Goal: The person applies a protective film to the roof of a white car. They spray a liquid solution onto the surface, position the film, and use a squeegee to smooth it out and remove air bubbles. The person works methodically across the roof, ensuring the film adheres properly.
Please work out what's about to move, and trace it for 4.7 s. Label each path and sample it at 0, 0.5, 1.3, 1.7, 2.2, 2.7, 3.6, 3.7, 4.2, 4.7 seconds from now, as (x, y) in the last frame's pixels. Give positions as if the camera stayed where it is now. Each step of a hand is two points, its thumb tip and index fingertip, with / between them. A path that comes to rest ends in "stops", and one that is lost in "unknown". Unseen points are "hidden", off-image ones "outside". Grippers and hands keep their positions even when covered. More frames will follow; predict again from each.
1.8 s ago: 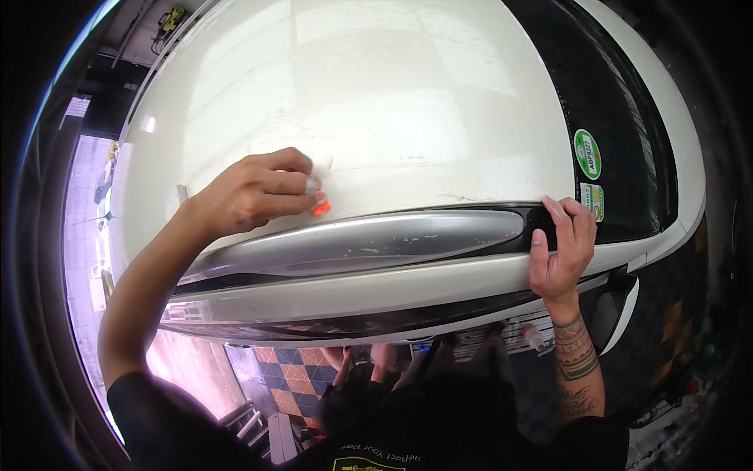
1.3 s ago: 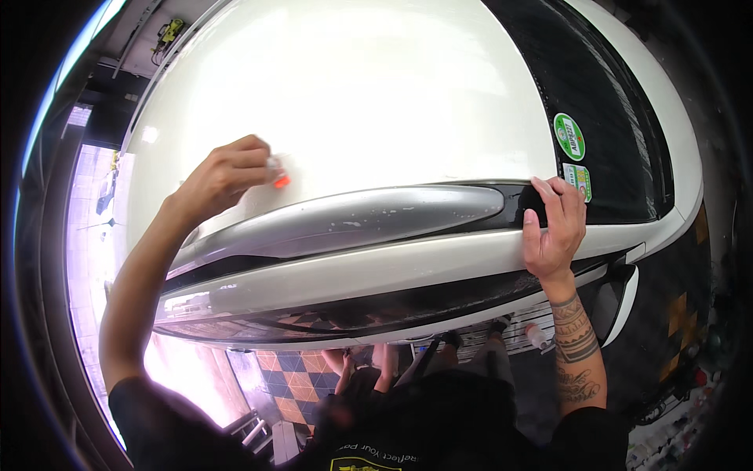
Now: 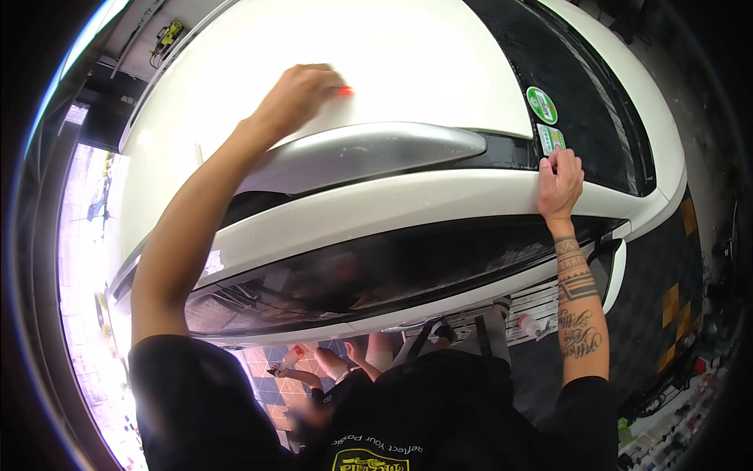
small orange applicator pad: (344, 91) (365, 71) (428, 92) (388, 43) (400, 37) (411, 31) (479, 102) (461, 113) (504, 102) (465, 34)
left hand: (319, 91)/(332, 87) (355, 79)/(347, 82) (376, 61)/(372, 58) (363, 40)/(357, 46) (360, 26)/(351, 30) (388, 26)/(377, 28) (470, 92)/(469, 81) (455, 101)/(453, 89) (267, 139)/(259, 155) (284, 158)/(265, 171)
right hand: (541, 160)/(550, 164) (547, 169)/(556, 169) (553, 176)/(560, 171) (554, 176)/(560, 173) (558, 179)/(564, 175) (565, 180)/(573, 176) (485, 97)/(479, 81) (466, 103)/(459, 98) (508, 101)/(506, 101) (473, 33)/(466, 32)

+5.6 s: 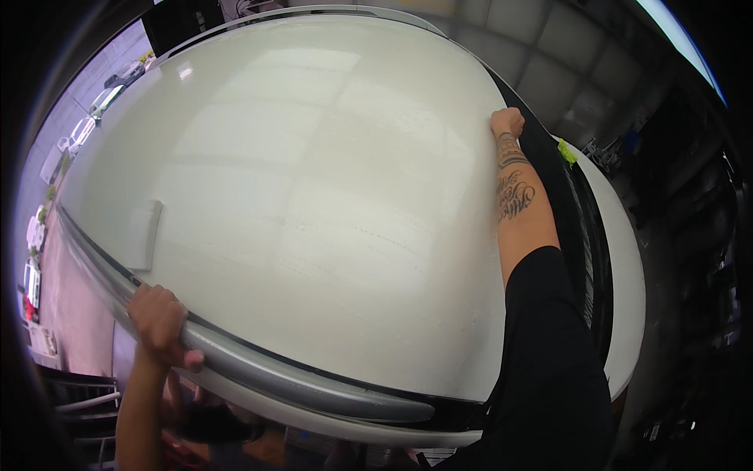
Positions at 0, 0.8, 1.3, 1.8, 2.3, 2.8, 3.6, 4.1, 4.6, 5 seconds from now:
small orange applicator pad: hidden hidden (420, 82) (468, 105) (488, 118) (508, 131) (373, 100) (374, 116) (344, 162) (381, 138)
left hand: (205, 354)/(174, 317) (205, 335)/(173, 305) (202, 337)/(171, 307) (201, 332)/(169, 305) (203, 330)/(173, 304) (195, 330)/(167, 305) (202, 317)/(171, 294) stops
right hand: (497, 100)/(497, 105) (360, 76)/(362, 79) (429, 86)/(428, 90) (465, 100)/(463, 104) (500, 118)/(496, 121) (492, 121)/(488, 123) (386, 108)/(379, 109) (388, 122)/(388, 121) (385, 136)/(387, 135) (410, 133)/(412, 132)

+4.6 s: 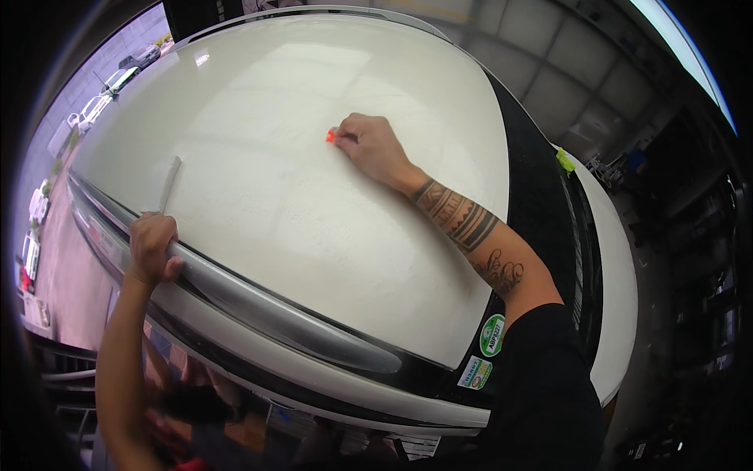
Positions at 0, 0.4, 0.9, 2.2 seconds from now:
small orange applicator pad: (332, 137) (366, 117) (352, 152) (424, 137)
right hand: (370, 115)/(373, 115) (393, 113)/(395, 113) (383, 135)/(386, 134) (439, 135)/(439, 137)

